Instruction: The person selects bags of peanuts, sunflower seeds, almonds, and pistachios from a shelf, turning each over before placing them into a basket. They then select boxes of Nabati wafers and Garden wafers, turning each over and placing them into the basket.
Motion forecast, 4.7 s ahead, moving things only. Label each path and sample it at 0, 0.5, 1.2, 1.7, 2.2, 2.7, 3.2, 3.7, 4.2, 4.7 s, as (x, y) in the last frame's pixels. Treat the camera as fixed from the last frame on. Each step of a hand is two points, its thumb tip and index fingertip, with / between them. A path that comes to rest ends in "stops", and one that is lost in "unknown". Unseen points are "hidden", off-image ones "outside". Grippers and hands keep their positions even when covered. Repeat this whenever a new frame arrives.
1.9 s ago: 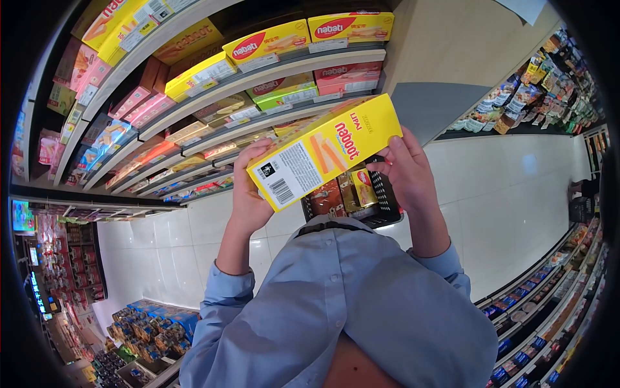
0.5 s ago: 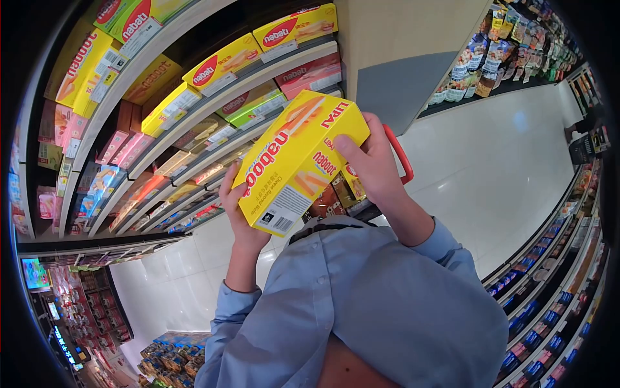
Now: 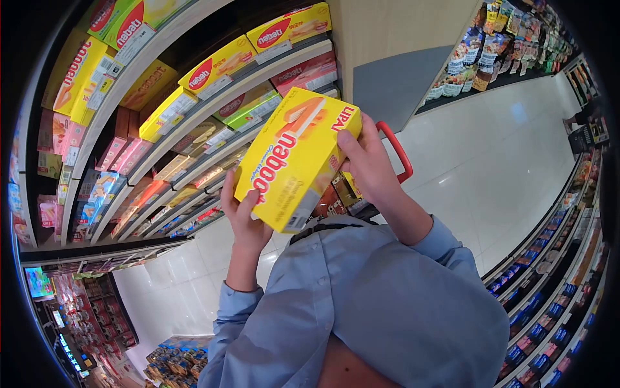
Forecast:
yellow Naboot wafer box: (295, 158) (333, 155) (332, 159) (323, 157) (333, 149) (349, 186) (343, 163) (343, 161) (344, 163) (339, 158)
left hand: (278, 198)/(253, 188) (312, 242)/(304, 198) (313, 237)/(302, 186) (309, 190)/(299, 164) (332, 176)/(316, 156) (341, 186)/(346, 190) (343, 189)/(342, 192) (330, 224)/(330, 227) (334, 218)/(333, 220) (334, 210)/(333, 210)
right hand: (340, 130)/(342, 114) (370, 122)/(337, 116) (366, 123)/(334, 118) (337, 138)/(343, 117) (353, 146)/(351, 127) (361, 177)/(362, 180) (350, 155)/(351, 157) (346, 141)/(348, 151) (348, 142)/(353, 151) (351, 151)/(349, 144)

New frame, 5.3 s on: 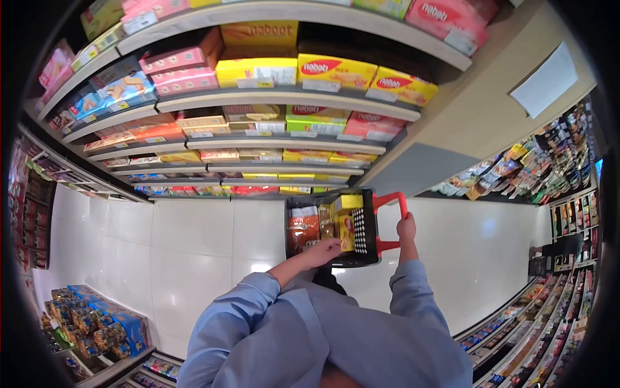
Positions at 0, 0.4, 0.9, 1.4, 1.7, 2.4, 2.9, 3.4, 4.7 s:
black shopping basket with red handle: (331, 228) (306, 230) (269, 227) (246, 220) (238, 224) (220, 217) (218, 217) (220, 222) (220, 222)
pink Garden biscuit box: (177, 57) (177, 57) (177, 57) (177, 57) (177, 57) (177, 57) (177, 57) (181, 59) (167, 162)
left hand: (341, 249)/(342, 244) (349, 256)/(346, 255) (327, 251)/(323, 249) (284, 239)/(287, 235) (236, 183)/(243, 180) (251, 239)/(248, 245) (206, 170)/(207, 159) (154, 76)/(149, 67) (135, 165)/(144, 157)
right hand: (404, 219)/(407, 211) (375, 223)/(378, 217) (323, 230)/(327, 214) (295, 226)/(299, 220) (283, 226)/(287, 221) (252, 221)/(255, 216) (254, 202)/(265, 194) (202, 57)/(227, 41) (170, 190)/(183, 168)

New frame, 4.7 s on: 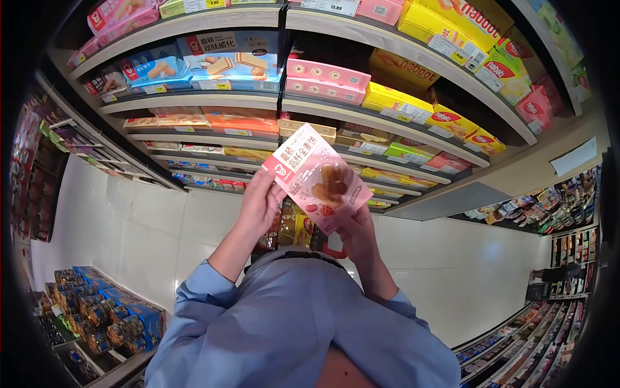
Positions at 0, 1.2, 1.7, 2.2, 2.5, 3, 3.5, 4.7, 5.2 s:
pink Garden biscuit box: (318, 177) (324, 163) (347, 169) (312, 183) (299, 214) (295, 226) (282, 204) (280, 221) (278, 225)
left hand: (272, 171)/(277, 162) (315, 198)/(305, 170) (318, 191)/(304, 153) (292, 191)/(303, 191) (284, 211)/(295, 214) (255, 235)/(260, 238) (226, 249)/(229, 252) (242, 267)/(243, 268) (240, 232)/(244, 231)
right hand: (340, 212)/(344, 188) (323, 221)/(345, 183) (360, 199)/(353, 181) (338, 198)/(328, 187) (316, 212)/(308, 211) (303, 219)/(300, 223) (291, 196)/(290, 199) (278, 229)/(278, 231) (292, 215)/(290, 216)

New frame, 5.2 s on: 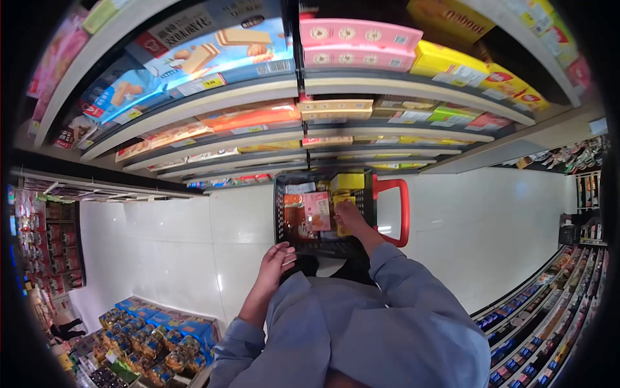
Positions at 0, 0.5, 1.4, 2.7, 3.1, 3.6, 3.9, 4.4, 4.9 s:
black shopping basket with red handle: (325, 210) (325, 223) (328, 218) (323, 223) stops
light blue Garden dual-flavour wafer box: (208, 37) (208, 37) (195, 41) (312, 196) (319, 184) (333, 189) (354, 204) (350, 204) (347, 195)
left hand: (284, 249)/(288, 244) (266, 158)/(256, 132) (226, 42)/(209, 1) (216, 222)/(226, 186) (218, 224)/(226, 178) (378, 274)/(387, 242) (266, 206)/(242, 163) (239, 209)/(262, 181) (237, 199)/(259, 178)
right hand: (335, 207)/(333, 208) (392, 227)/(386, 223) (407, 229)/(401, 224) (424, 201)/(400, 176) (426, 198)/(432, 157) (392, 237)/(374, 206) (446, 207)/(426, 181) (450, 196)/(418, 176) (435, 215)/(411, 189)

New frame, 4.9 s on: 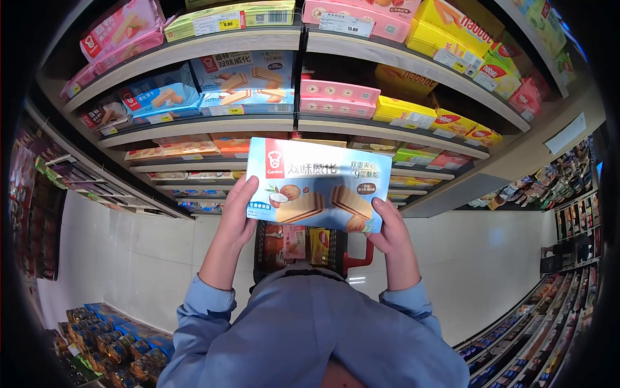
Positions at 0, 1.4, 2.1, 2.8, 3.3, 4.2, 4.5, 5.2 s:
black shopping basket with red handle: (300, 244) (300, 244) (300, 244) (300, 244) (289, 241) (264, 247) (241, 245) (199, 257)
light blue Garden dual-flavour wafer box: (319, 184) (308, 230) (333, 230) (214, 245) stops
left hand: (253, 176)/(266, 170) (289, 238)/(287, 241) (229, 293)/(222, 288) (249, 254)/(249, 247) (237, 265)/(236, 261) (243, 278)/(241, 276) (224, 264)/(226, 258) (137, 102)/(133, 95)
right hand: (377, 200)/(362, 187) (330, 231)/(331, 227) (331, 237)/(341, 234) (366, 237)/(378, 227) (350, 251)/(358, 240) (314, 250)/(319, 244) (299, 254)/(306, 249) (168, 168)/(168, 146)

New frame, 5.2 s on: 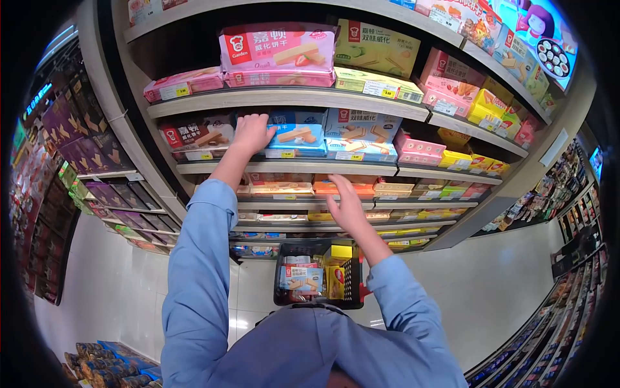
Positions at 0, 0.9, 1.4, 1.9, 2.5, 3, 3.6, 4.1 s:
blue Garden milk wafer packet: (289, 135) (314, 261) (350, 246) (365, 236) (382, 223) (359, 236) (328, 276) (340, 275)
left hand: (273, 130)/(264, 122) (289, 242)/(292, 230) (310, 241)/(314, 239) (334, 239)/(342, 235) (379, 277)/(392, 250) (365, 266)/(370, 237) (333, 276)/(335, 263) (345, 267)/(348, 256)
right hand: (329, 196)/(333, 177) (353, 232)/(351, 229) (403, 227)/(390, 226) (424, 230)/(414, 224) (407, 243)/(392, 226) (387, 233)/(371, 229) (346, 281)/(344, 259) (358, 273)/(358, 262)

